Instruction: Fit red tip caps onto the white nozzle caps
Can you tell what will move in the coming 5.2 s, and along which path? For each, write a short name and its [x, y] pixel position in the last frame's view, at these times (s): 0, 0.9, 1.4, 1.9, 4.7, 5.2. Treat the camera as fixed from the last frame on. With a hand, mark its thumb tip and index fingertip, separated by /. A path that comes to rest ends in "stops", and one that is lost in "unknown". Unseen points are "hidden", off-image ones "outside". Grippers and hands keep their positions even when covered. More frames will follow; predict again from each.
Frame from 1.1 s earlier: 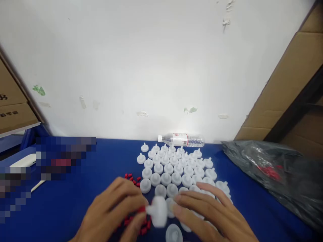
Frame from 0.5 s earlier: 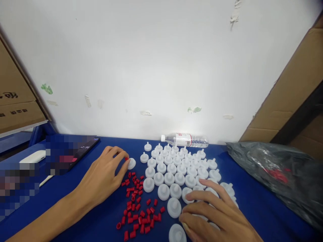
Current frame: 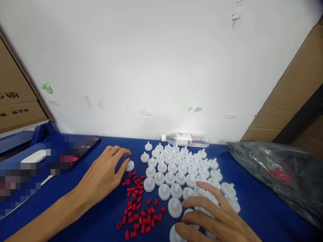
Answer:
left hand: [128, 158]/[130, 157] [129, 170]/[132, 173] [130, 165]/[121, 176] [129, 171]/[132, 175] unknown
right hand: [188, 229]/[179, 230] outside/[175, 235] [185, 233]/[173, 229] [182, 231]/[175, 231] unknown

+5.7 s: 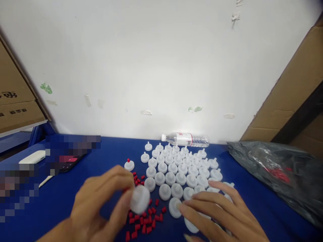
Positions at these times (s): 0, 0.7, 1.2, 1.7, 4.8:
white nozzle cap: [140, 200] [120, 169] hidden hidden [116, 169]
white nozzle cap: [192, 222] [192, 222] [192, 221] [201, 230] hidden
red tip cap: [125, 192] hidden hidden hidden [116, 164]
left hand: [125, 187]/[131, 193] [128, 165]/[130, 167] [132, 168]/[134, 173] [133, 171]/[142, 166] unknown
right hand: [189, 225]/[179, 213] [183, 224]/[189, 209] [185, 224]/[189, 211] [194, 210]/[195, 213] unknown

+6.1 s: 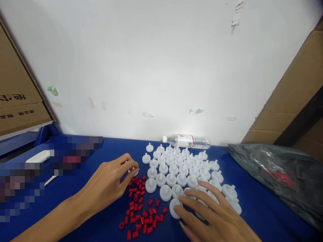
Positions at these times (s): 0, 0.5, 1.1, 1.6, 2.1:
white nozzle cap: [176, 208] [175, 210] [178, 215] stops
left hand: [136, 167]/[138, 170] [125, 178]/[149, 178] [127, 179]/[147, 180] [127, 180]/[147, 180] [140, 180]/[147, 184]
right hand: [186, 214]/[177, 211] [181, 222]/[174, 210] [186, 219]/[177, 216] [186, 216]/[177, 216] [188, 216]/[177, 217]

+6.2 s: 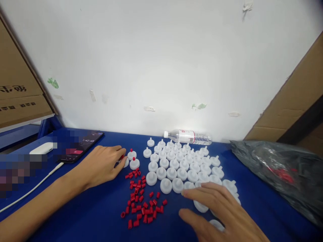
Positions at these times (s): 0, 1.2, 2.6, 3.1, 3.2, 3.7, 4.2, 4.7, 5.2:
white nozzle cap: [189, 188] [189, 198] hidden hidden hidden [151, 164] [121, 146] [127, 150] [127, 150]
red tip cap: hidden hidden [165, 220] hidden hidden hidden hidden hidden [126, 144]
left hand: [125, 156]/[119, 163] [139, 172]/[141, 175] [168, 228]/[169, 217] unknown
right hand: [199, 207]/[183, 207] [195, 200]/[184, 197] unknown

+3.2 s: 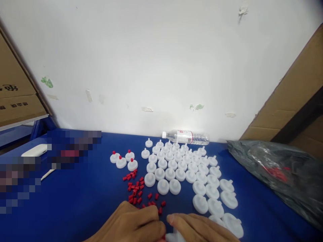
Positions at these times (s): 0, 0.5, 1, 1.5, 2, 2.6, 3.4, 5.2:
white nozzle cap: hidden [149, 165] [118, 147] [125, 150] stops
white nozzle cap: [145, 154] [145, 154] [145, 154] [145, 154] [145, 154] [145, 154] [145, 154] [189, 221]

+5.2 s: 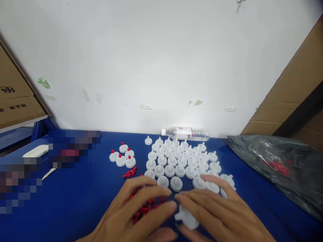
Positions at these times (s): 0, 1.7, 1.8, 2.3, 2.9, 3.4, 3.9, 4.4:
white nozzle cap: [188, 216] [184, 230] [178, 210] [139, 147] stops
white nozzle cap: [148, 141] [148, 141] [148, 141] [148, 141] [165, 150] [194, 201] [192, 197] [190, 196]
red tip cap: hidden hidden [165, 211] [138, 141] stops
right hand: [181, 210]/[174, 184] [189, 221]/[174, 204] [197, 222]/[178, 193] unknown

